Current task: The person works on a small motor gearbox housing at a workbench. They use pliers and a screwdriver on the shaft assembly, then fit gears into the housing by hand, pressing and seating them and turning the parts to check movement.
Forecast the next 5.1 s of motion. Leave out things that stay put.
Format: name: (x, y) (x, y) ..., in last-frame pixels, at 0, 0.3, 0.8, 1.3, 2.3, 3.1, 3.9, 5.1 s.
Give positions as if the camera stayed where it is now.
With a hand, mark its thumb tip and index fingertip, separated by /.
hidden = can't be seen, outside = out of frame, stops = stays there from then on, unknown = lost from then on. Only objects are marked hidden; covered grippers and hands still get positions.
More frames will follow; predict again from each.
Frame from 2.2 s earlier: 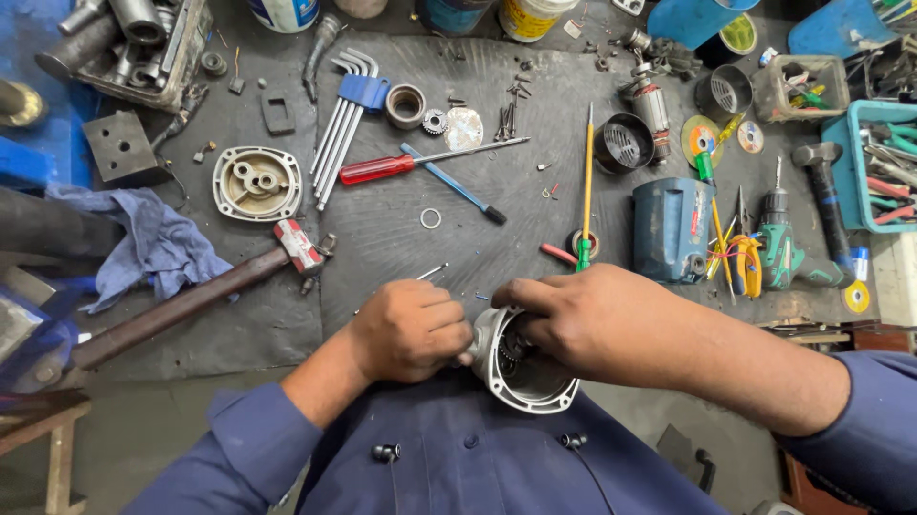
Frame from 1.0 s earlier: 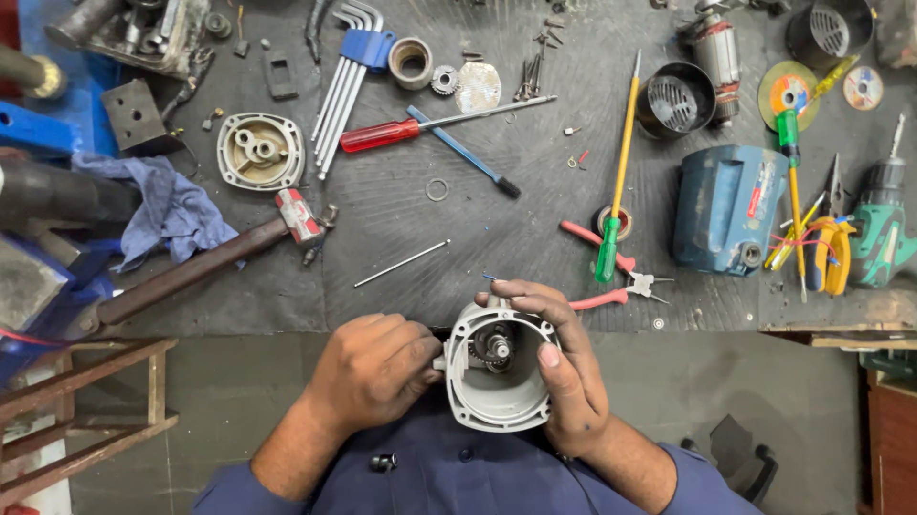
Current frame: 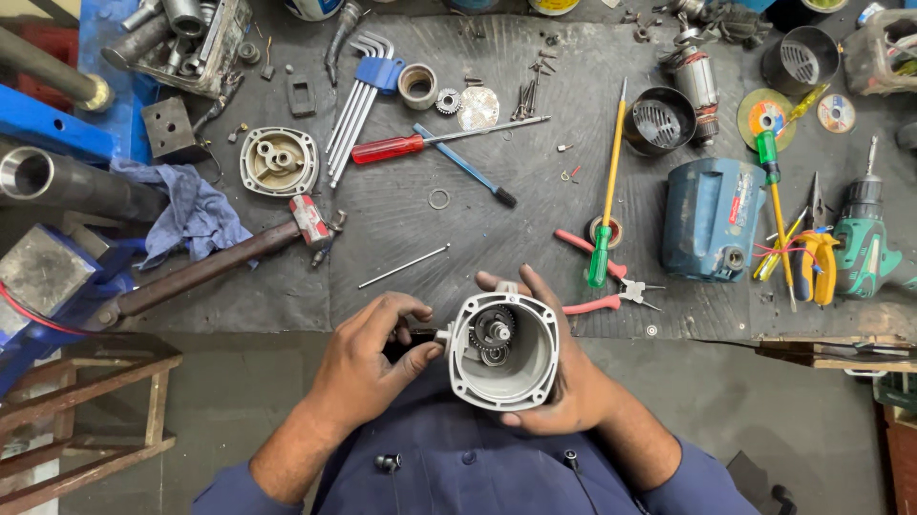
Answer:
silver gearbox housing: (502, 351) (493, 350) (479, 358) (463, 298) outside outside outside outside
steel vise handle: hidden hidden hidden hidden outside (39, 435) (38, 328) (112, 405)
left hand: (439, 348)/(426, 311) (434, 350)/(462, 267) (442, 361)/(473, 280) (456, 363)/(448, 266) outside outside outside/(17, 387) (90, 421)/(143, 412)
right hand: (506, 424)/(528, 264) (474, 415)/(533, 259) (467, 405)/(505, 259) (480, 351)/(510, 280) (12, 366)/(20, 297) (50, 361)/(34, 303) (39, 371)/(33, 317) outside

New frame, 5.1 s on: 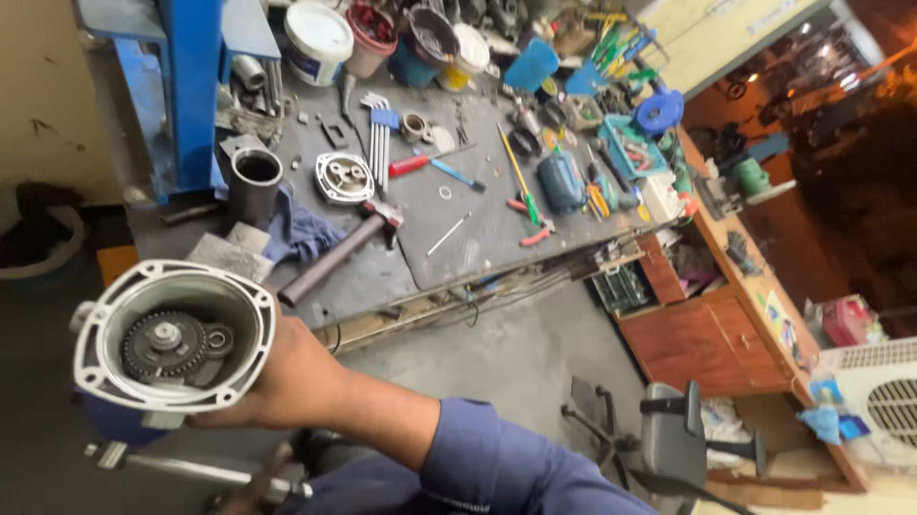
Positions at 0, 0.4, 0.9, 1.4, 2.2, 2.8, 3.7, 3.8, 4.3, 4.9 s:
silver gearbox housing: (175, 340) (170, 339) (160, 339) (178, 336) (160, 355) stops
small steel gear: (427, 136) (427, 136) (427, 136) (427, 136) (427, 136) (434, 128) (427, 263) (411, 284) (146, 368) (121, 344)
steel vise handle: (201, 469) (201, 467) (163, 463) (107, 455) hidden hidden hidden hidden hidden hidden
left hand: (227, 461)/(235, 465) (261, 488)/(269, 477) (200, 494)/(208, 493) (120, 447)/(128, 462) (394, 283)/(399, 274) (445, 136)/(439, 104) (434, 272)/(419, 250) (410, 296)/(398, 274) (117, 395)/(75, 349) (119, 360)/(76, 328)
right hand: (180, 424)/(184, 299) (184, 424)/(189, 305) (163, 409)/(156, 320) (208, 406)/(216, 319) (422, 278)/(416, 266) (464, 222)/(457, 214) (445, 247)/(432, 245) (426, 270)/(412, 268) (206, 353)/(194, 331) (278, 299)/(266, 266)

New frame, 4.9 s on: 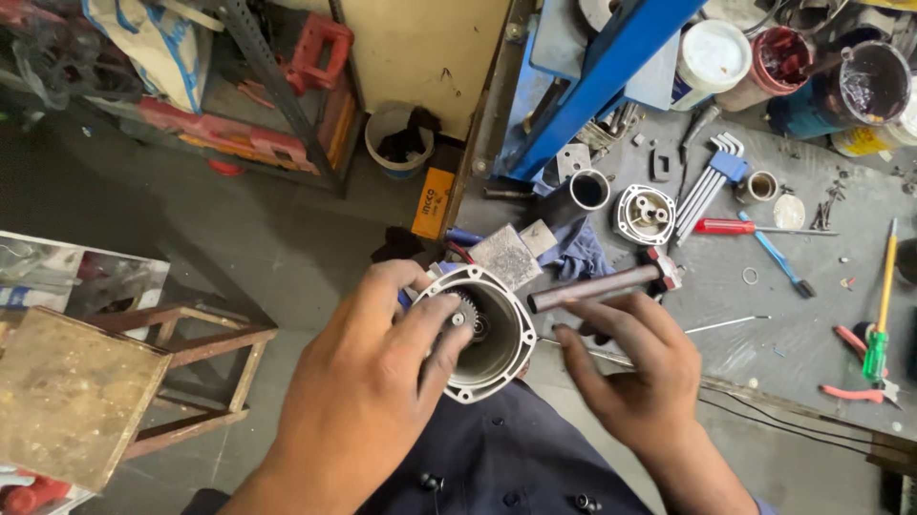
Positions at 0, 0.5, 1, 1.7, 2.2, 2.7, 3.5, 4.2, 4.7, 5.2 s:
left hand: (456, 335)/(447, 299) (448, 335)/(446, 313) (425, 338)/(457, 308) (408, 310)/(420, 302) (614, 357)/(627, 346) (783, 402)/(804, 392) (769, 370)/(778, 336) (519, 425)/(508, 418) (429, 345)/(437, 321) (433, 343)/(427, 323)
right hand: (563, 333)/(571, 303) (607, 362)/(613, 342) (625, 378)/(629, 359) (625, 386)/(625, 375) (664, 384)/(666, 372) (813, 302)/(816, 295) (799, 320)/(798, 313) (533, 405)/(538, 390) (481, 343)/(470, 316) (484, 341)/(481, 302)

